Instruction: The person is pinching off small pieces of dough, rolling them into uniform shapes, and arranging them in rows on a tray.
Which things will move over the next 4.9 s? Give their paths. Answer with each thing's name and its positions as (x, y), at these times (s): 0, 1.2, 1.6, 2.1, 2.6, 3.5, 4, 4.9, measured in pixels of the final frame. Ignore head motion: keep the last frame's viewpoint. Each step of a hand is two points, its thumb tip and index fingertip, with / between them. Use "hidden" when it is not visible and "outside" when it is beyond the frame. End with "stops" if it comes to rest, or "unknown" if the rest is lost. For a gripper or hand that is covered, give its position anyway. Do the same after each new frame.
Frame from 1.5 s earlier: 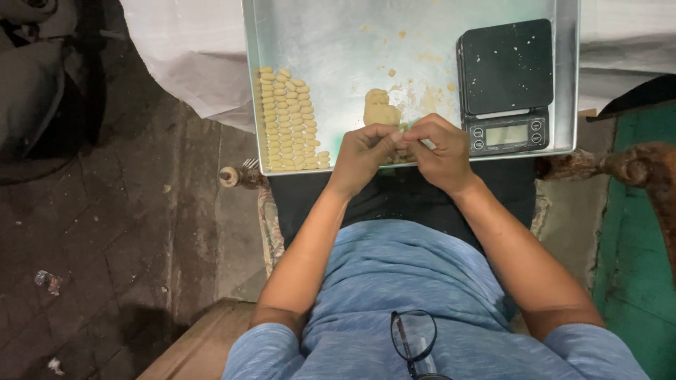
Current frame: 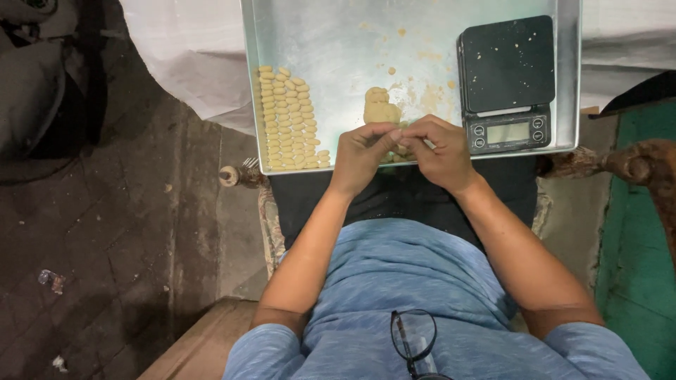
left hand: (401, 134)/(401, 130) (396, 131)/(397, 122) (393, 138)/(387, 106) (401, 142)/(403, 142) (408, 131)/(410, 131) (402, 134)/(411, 129) (398, 133)/(405, 131) (397, 134)/(397, 118)

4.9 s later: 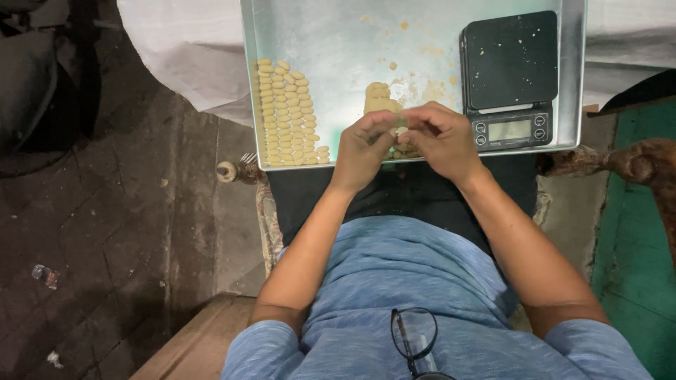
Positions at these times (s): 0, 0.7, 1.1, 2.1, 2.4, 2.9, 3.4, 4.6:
left hand: (399, 131)/(399, 114) (404, 130)/(403, 130) (403, 127)/(410, 134) (404, 121)/(412, 130) (409, 124)/(419, 134) (398, 121)/(409, 129) (408, 125)/(417, 139) (390, 127)/(396, 126)
right hand: (397, 133)/(402, 120) (403, 134)/(407, 124) (407, 131)/(408, 128) (408, 130)/(404, 126) (402, 134)/(405, 124) (401, 139)/(403, 123) (400, 135)/(409, 125) (422, 116)/(426, 102)

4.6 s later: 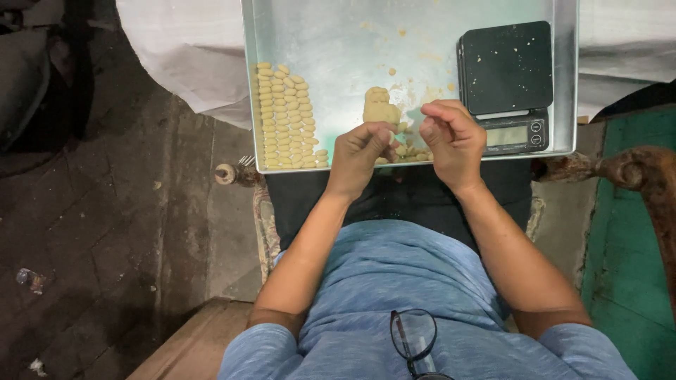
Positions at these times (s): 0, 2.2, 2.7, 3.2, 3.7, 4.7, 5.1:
left hand: (389, 131)/(394, 130) (360, 136)/(400, 104) (378, 125)/(398, 103) (371, 173)/(373, 100) (358, 152)/(388, 107) (379, 121)/(406, 110) (405, 143)/(402, 129)
right hand: (420, 121)/(424, 108) (392, 112)/(424, 56) (443, 109)/(451, 55) (371, 171)/(389, 100) (394, 119)/(421, 67) (387, 166)/(389, 141) (393, 150)/(401, 135)

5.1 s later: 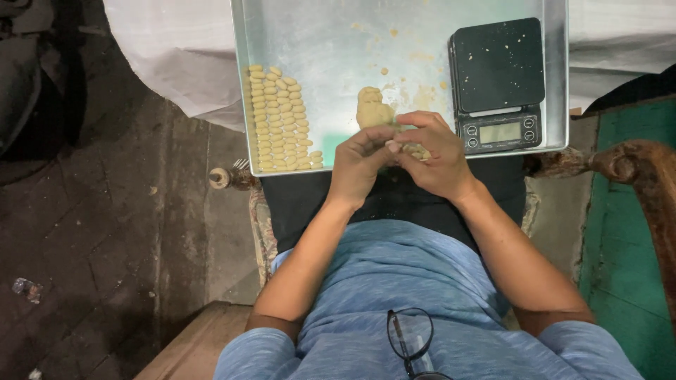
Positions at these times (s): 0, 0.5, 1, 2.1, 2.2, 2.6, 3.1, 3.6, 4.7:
small dough piece: (392, 145) (397, 144) (394, 140) hidden hidden (385, 165) (380, 166) (376, 168) hidden
left hand: (399, 143)/(396, 129) (402, 141)/(399, 132) (396, 145)/(395, 138) (376, 148)/(382, 127) (371, 144)/(381, 125) (372, 149)/(387, 119) (380, 160)/(399, 113) (378, 137)/(371, 111) (387, 144)/(402, 132)
right hand: (387, 151)/(395, 136) (394, 143)/(395, 136) (398, 141)/(396, 138) (378, 153)/(382, 147) (382, 156)/(385, 144) (381, 124)/(428, 86) (398, 188)/(383, 125) (422, 184)/(402, 107) (389, 160)/(395, 147)

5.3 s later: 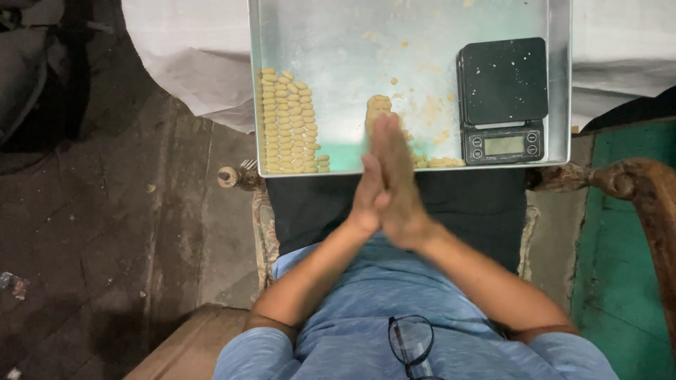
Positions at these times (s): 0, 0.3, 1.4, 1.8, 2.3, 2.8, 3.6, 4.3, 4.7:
small dough piece: hidden (379, 165) hidden hidden hidden hidden (391, 149) (322, 144) (322, 144)
left hand: (374, 171)/(380, 120) (344, 123)/(394, 107) (393, 149)/(402, 130) (382, 158)/(383, 104) (385, 147)/(407, 104) (374, 129)/(399, 110) (392, 154)/(384, 136) (402, 179)/(410, 171) (401, 178)/(407, 170)
right hand: (375, 199)/(375, 127) (392, 173)/(392, 108) (396, 163)/(402, 154) (389, 165)/(385, 102) (384, 182)/(384, 109) (379, 150)/(394, 91) (396, 161)/(393, 145) (328, 143)/(325, 142) (324, 144)/(326, 147)

